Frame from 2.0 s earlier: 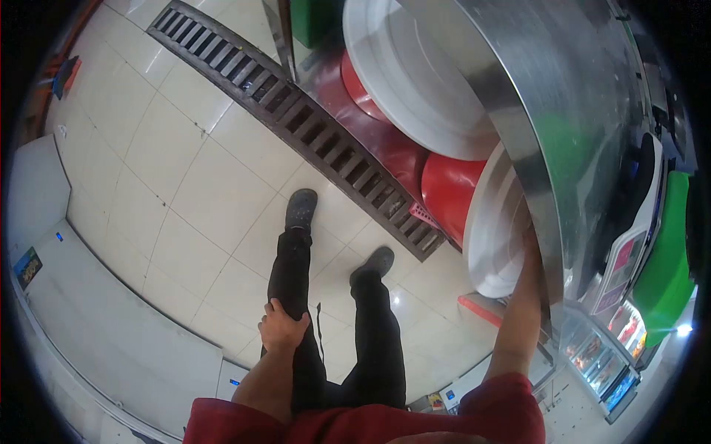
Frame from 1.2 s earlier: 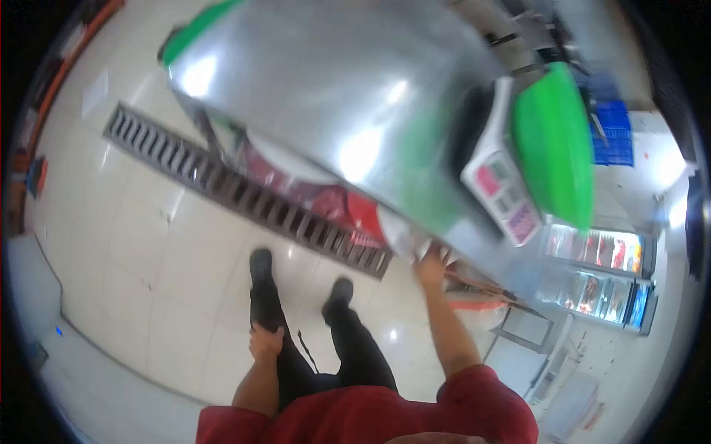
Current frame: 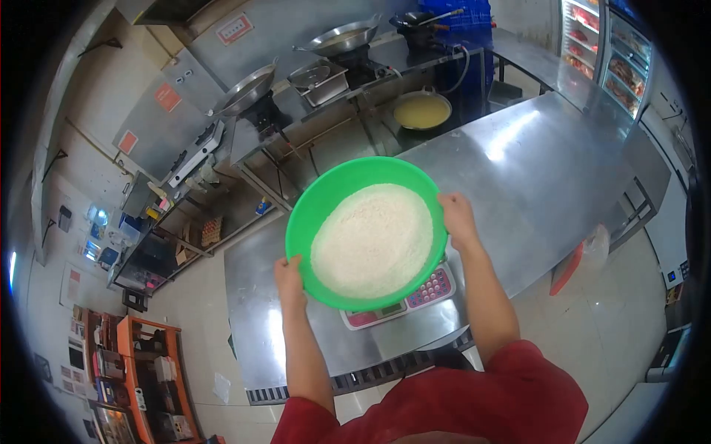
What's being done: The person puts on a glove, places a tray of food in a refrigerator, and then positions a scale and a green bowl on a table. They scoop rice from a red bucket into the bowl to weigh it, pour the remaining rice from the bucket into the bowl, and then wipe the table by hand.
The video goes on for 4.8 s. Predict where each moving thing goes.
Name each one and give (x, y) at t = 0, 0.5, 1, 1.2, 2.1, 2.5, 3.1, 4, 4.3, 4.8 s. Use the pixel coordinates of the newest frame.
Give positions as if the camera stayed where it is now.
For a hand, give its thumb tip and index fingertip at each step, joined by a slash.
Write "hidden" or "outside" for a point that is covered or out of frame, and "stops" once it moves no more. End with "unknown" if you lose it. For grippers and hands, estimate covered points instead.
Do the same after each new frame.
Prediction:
green plastic bowl of rice: (368, 234) (390, 247) (531, 400) outside (623, 404) (669, 309) (674, 199) (656, 171) (656, 170) (652, 159)
left hand: (297, 255)/(293, 254) (297, 254)/(303, 250) (473, 380)/(482, 365) (507, 421)/(512, 413) (623, 372)/(624, 368) (661, 276)/(662, 272) (667, 181)/(667, 183) (646, 166)/(644, 161) (646, 163)/(644, 159) (642, 158)/(638, 153)
right hand: (441, 193)/(439, 200) (469, 214)/(472, 213) (606, 420)/(606, 410) unknown

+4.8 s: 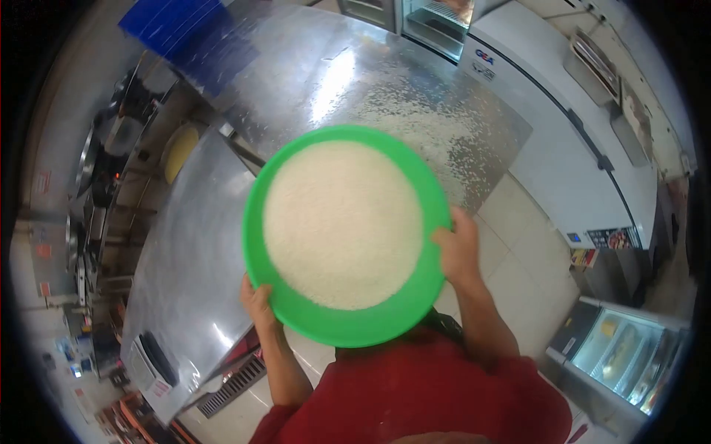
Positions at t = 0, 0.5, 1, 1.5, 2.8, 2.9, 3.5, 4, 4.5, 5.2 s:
green plastic bowl of rice: (347, 235) (234, 284) (215, 277) (218, 270) stops
left hand: (268, 281)/(264, 265) (207, 329)/(202, 318) (190, 319)/(191, 312) (348, 319)/(331, 307) (522, 202)/(515, 225) (532, 183)/(525, 207) (470, 67)/(450, 58) (439, 84)/(423, 95) (398, 45)/(378, 50) (458, 97)/(476, 114)
right hand: (436, 227)/(432, 219) (271, 250)/(277, 247) (245, 243)/(256, 238) (512, 202)/(516, 186) (425, 69)/(411, 53) (407, 49)/(399, 38) (367, 58)/(353, 53) (367, 73)/(342, 76) (307, 64)/(292, 62) (313, 104)/(294, 111)

